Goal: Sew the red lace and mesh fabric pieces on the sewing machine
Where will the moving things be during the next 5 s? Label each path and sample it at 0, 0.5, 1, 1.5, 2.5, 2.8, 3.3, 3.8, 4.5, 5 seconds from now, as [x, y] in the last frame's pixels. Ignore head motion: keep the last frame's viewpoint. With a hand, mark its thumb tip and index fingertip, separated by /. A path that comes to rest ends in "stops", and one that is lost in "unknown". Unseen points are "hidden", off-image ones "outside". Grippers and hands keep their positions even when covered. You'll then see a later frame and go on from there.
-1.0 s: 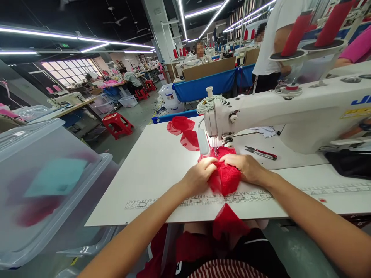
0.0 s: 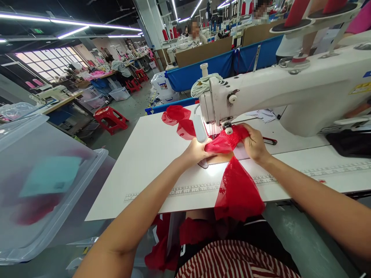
red lace and mesh piece: [226, 141] [225, 145] [225, 159] [224, 158] [223, 158] [223, 157] [224, 158] [224, 156] [222, 155] [221, 143]
left hand: [217, 154]/[210, 151] [206, 153]/[206, 156] [211, 152]/[212, 158] [225, 174]/[217, 151] [223, 170]/[215, 150] [224, 168]/[215, 148] [225, 170]/[216, 150] [223, 169]/[215, 147] [211, 164]/[211, 163] [208, 146]/[211, 151]
right hand: [238, 133]/[233, 132] [235, 135]/[231, 137] [229, 148]/[228, 157] [226, 151]/[230, 158] [225, 149]/[224, 155] [223, 150]/[221, 153] [225, 148]/[224, 154] [225, 148]/[222, 151] [227, 153]/[223, 157] [229, 149]/[229, 152]

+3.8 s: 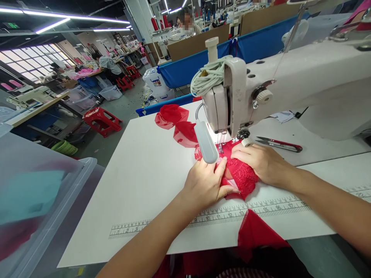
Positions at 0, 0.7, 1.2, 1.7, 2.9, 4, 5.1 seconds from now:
red lace and mesh piece: [238, 171] [235, 170] [235, 157] [237, 156] [239, 171] [238, 170] [234, 164]
left hand: [240, 192]/[224, 158] [222, 183]/[222, 181] [217, 161]/[222, 168] [213, 162]/[212, 166] [221, 178]/[226, 177] [250, 207]/[226, 166] [245, 202]/[227, 163]
right hand: [239, 161]/[234, 163] [242, 168]/[237, 173] [247, 164]/[247, 170] [248, 153]/[248, 161] [251, 166]/[236, 171] [253, 167]/[238, 170] [256, 159]/[237, 162]

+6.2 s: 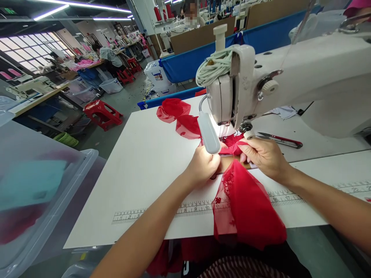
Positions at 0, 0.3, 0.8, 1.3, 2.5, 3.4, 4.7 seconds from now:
left hand: [215, 153]/[227, 150] [223, 155]/[221, 160] [223, 162]/[223, 167] [233, 172]/[227, 171] [245, 184]/[226, 158] [245, 183]/[225, 154] [246, 183]/[226, 153]
right hand: [240, 145]/[245, 159] [239, 147]/[242, 159] [247, 160]/[234, 161] [247, 161]/[240, 167] [246, 153]/[236, 159] [243, 148]/[238, 154] [238, 154]/[228, 154]

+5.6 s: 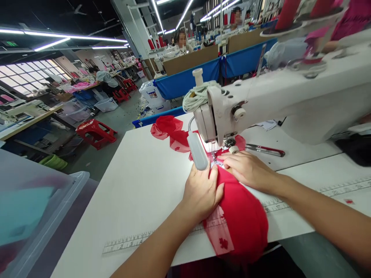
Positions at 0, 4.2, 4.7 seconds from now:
red lace and mesh piece: [225, 148] [191, 150] [191, 150]
left hand: [220, 183]/[215, 170] outside outside

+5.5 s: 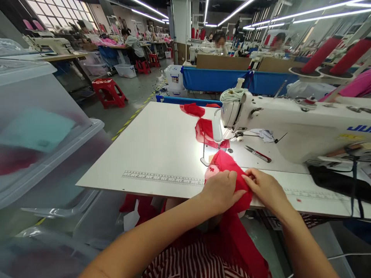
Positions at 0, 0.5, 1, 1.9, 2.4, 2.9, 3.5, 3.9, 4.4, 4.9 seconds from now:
red lace and mesh piece: [229, 179] [226, 178] [228, 170] [235, 177] [228, 181] [232, 178] [229, 178] stops
left hand: [241, 190]/[233, 185] [195, 180]/[203, 172] [236, 165]/[235, 182] [218, 171]/[216, 168] [231, 160]/[222, 167] [222, 169]/[223, 164] [223, 166]/[222, 158] [222, 166]/[221, 167] [202, 156]/[204, 154] [215, 155]/[218, 155]
right hand: [244, 174]/[246, 179] [243, 169]/[242, 174] [229, 175]/[224, 169] [243, 166]/[240, 168] [234, 167]/[231, 171] [242, 158]/[239, 154] [232, 168]/[223, 165] [232, 166]/[223, 164] [226, 164]/[218, 159] [227, 160]/[220, 159]

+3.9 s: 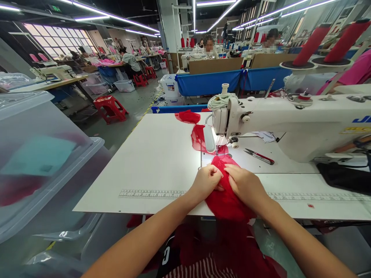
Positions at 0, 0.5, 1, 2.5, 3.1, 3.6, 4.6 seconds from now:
red lace and mesh piece: [228, 189] [226, 186] [228, 187] [229, 186] [228, 185] [228, 183] [232, 179]
left hand: [220, 176]/[219, 178] [199, 167]/[199, 165] [213, 164]/[216, 164] [214, 164]/[213, 164] [213, 163]/[212, 162] [215, 163]/[215, 166] [226, 180]/[220, 161]
right hand: [231, 176]/[222, 173] [224, 173]/[216, 168] [226, 169]/[218, 168] [226, 162]/[221, 163] [228, 163]/[220, 159] [226, 164]/[220, 159] [232, 167]/[228, 168]

